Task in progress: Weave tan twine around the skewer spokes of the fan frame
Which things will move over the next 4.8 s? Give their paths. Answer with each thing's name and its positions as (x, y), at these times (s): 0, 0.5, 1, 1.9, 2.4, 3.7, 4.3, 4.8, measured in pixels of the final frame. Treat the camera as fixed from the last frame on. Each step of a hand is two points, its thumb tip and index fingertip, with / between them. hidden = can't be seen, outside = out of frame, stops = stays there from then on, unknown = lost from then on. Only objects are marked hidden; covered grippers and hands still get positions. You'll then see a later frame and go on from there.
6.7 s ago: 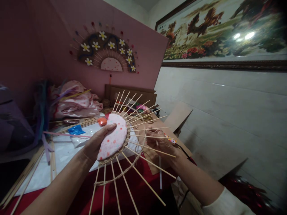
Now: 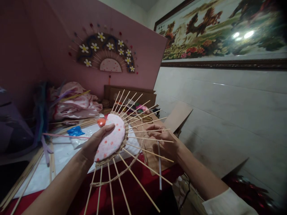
fan frame with pink dotted center and skewer spokes: (121, 142) (119, 139) (108, 136) (116, 138) (116, 139) (121, 142) (120, 142) (120, 141)
tan twine: (143, 141) (140, 138) (130, 128) (137, 127) (138, 128) (145, 135) (144, 135) (143, 132)
left hand: (115, 128)/(121, 129) (112, 126)/(119, 126) (102, 123)/(112, 120) (110, 125)/(117, 123) (111, 127)/(119, 127) (115, 131)/(122, 133) (115, 129)/(122, 131) (114, 128)/(120, 130)
right hand: (150, 133)/(148, 129) (148, 133)/(147, 131) (134, 145)/(134, 141) (162, 114)/(162, 115) (161, 110)/(163, 109) (136, 123)/(139, 123) (148, 122)/(149, 123) (152, 122)/(153, 122)

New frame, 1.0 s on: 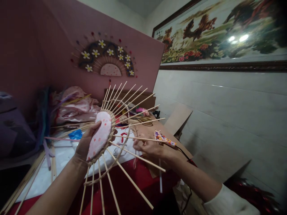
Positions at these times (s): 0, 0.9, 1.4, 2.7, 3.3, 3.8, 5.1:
fan frame with pink dotted center and skewer spokes: (109, 139) (116, 140) (117, 141) (121, 145) (120, 144) stops
tan twine: (130, 130) (136, 130) (138, 131) (145, 137) (144, 137) (143, 135) (141, 136)
floral patterned hot glue gun: (163, 139) (163, 139) (163, 139) (163, 139) (163, 139) (163, 139) (181, 123)
left hand: (103, 126)/(112, 123) (110, 128)/(118, 126) (111, 130)/(120, 129) (116, 134)/(123, 136) (116, 132)/(122, 134) (114, 131)/(120, 132) (115, 131)/(120, 132)
right hand: (134, 147)/(134, 144) (161, 117)/(160, 117) (160, 112)/(161, 112) (136, 125)/(139, 126) (147, 124)/(149, 125) (151, 125)/(153, 124) (180, 128)/(179, 126)

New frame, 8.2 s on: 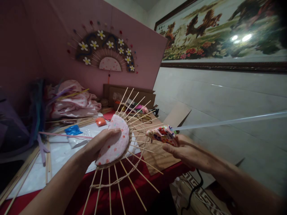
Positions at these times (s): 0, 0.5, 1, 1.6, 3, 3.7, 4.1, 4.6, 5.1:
fan frame with pink dotted center and skewer spokes: (125, 144) (125, 144) (125, 144) (125, 144) (125, 144) (125, 144) (124, 143) (120, 140) (119, 140)
tan twine: (145, 142) (145, 142) (145, 142) (145, 142) (145, 143) (145, 142) (144, 141) (139, 136) (137, 137)
floral patterned hot glue gun: (163, 134) (164, 134) (164, 134) (165, 133) (164, 136) (167, 132) (168, 129) (176, 125) (184, 139)
left hand: (121, 131)/(124, 138) (121, 131)/(124, 138) (121, 131)/(123, 138) (122, 131)/(124, 138) (122, 131)/(124, 138) (121, 131)/(123, 138) (120, 130)/(122, 136) (116, 128)/(120, 131) (115, 128)/(118, 131)
right hand: (161, 145)/(154, 142) (162, 145)/(158, 147) (163, 144)/(161, 150) (164, 144)/(162, 149) (164, 146)/(166, 154) (166, 140)/(165, 145) (170, 137)/(164, 142) (173, 135)/(168, 137) (174, 143)/(180, 138)

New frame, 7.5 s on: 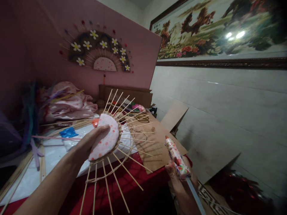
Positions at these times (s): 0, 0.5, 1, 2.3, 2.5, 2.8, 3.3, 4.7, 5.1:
tan twine: (133, 137) (134, 138) (133, 137) (138, 135) (138, 137) (139, 138) stops
floral patterned hot glue gun: (177, 159) (170, 141) hidden hidden hidden hidden (157, 135) stops
right hand: (168, 165)/(171, 157) (167, 150)/(161, 149) unknown

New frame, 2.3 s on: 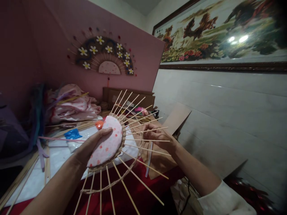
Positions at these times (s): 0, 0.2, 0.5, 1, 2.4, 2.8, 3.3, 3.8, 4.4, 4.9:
right hand: (146, 133)/(143, 132) (146, 132)/(147, 133) (145, 132)/(151, 134) (142, 132)/(146, 133) (141, 138)/(144, 134) (143, 138)/(144, 135) (145, 137)/(149, 139) unknown

